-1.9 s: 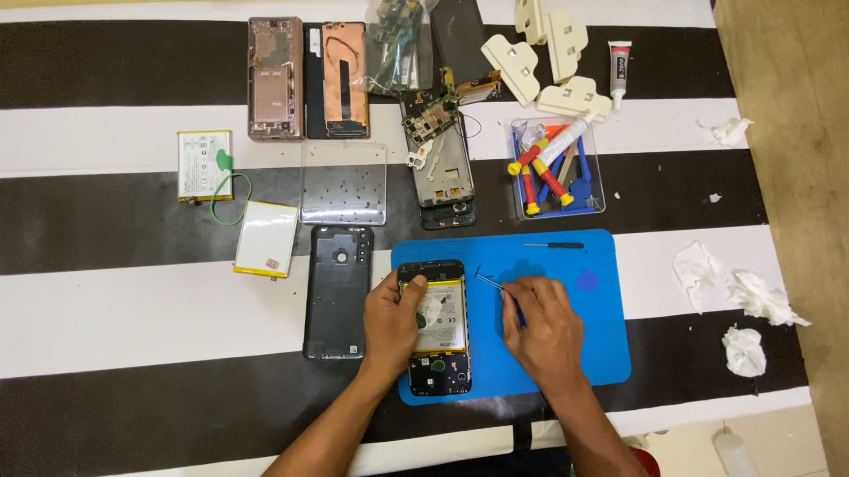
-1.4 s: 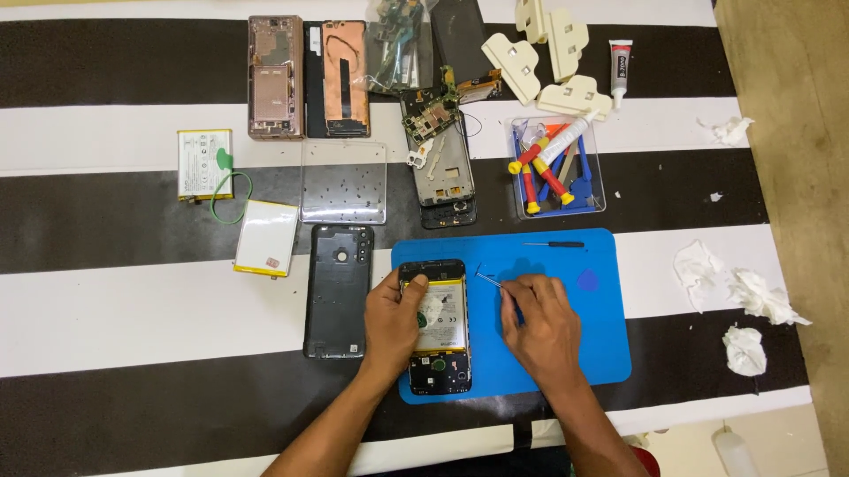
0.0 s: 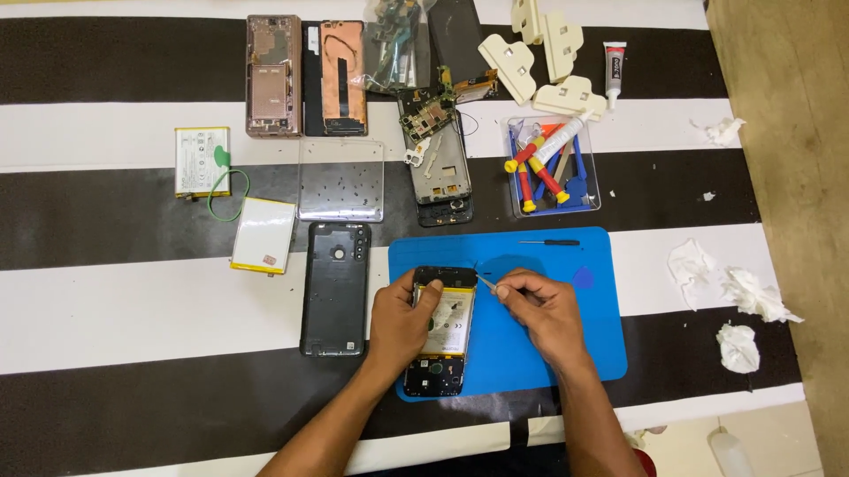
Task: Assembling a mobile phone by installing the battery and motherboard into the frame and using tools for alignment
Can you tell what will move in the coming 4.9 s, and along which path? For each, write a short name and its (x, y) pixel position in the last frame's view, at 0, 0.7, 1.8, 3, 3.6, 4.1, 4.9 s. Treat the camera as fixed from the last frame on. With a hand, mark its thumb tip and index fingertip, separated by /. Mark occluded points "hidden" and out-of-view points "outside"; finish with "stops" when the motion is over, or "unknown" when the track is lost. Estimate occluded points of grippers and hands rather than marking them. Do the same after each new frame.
open black phone with battery: (439, 331) (439, 331) (439, 332) (436, 331) (436, 331) (436, 330) (420, 318)
blue-handled metal tweezers: (501, 290) (501, 290) (503, 292) (511, 304) (510, 305) (514, 304) (499, 323)
left hand: (437, 285)/(450, 286) (437, 286)/(449, 286) (436, 286)/(448, 288) (426, 282)/(439, 282) (429, 279)/(438, 288) (430, 280)/(439, 284) (403, 268)/(411, 285)
right hand: (499, 287)/(495, 295) (501, 288)/(498, 299) (503, 291)/(497, 296) (514, 304)/(506, 302) (504, 307)/(504, 301) (515, 308)/(509, 295) (493, 329)/(496, 319)

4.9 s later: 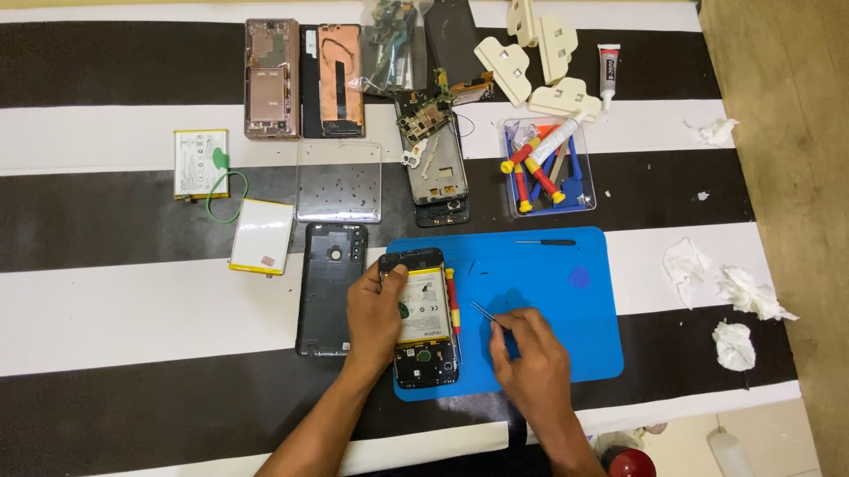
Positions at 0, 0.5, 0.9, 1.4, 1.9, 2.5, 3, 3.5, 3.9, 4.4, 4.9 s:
blue-handled metal tweezers: (497, 322) (493, 323) (493, 322) (508, 315) (495, 299) stops
left hand: (402, 268)/(410, 285) (405, 269)/(415, 281) (406, 270)/(416, 279) (424, 278)/(430, 287) stops
right hand: (491, 328)/(495, 319) (485, 327)/(488, 318) (485, 325)/(488, 318) (504, 320)/(506, 312) (490, 301)/(490, 296) stops

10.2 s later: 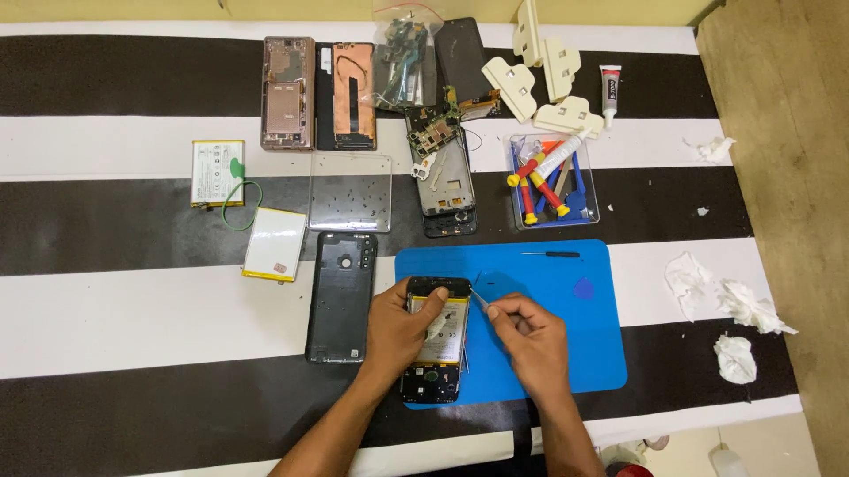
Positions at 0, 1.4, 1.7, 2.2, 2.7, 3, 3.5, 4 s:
open black phone with battery: (435, 341) (420, 331) stops
red and yellow screwdriver: hidden (461, 318) (466, 301) (478, 295) (489, 297) (516, 288) (516, 299) (514, 290)
left hand: (444, 292)/(444, 298) (420, 278)/(420, 288) (429, 282)/(428, 287) stops
right hand: (491, 311)/(487, 311) (501, 292)/(497, 280) (469, 305)/(457, 275) (472, 294)/(462, 265) (498, 280)/(491, 264) (517, 277)/(498, 256) (535, 280)/(524, 253) (520, 286)/(525, 265)

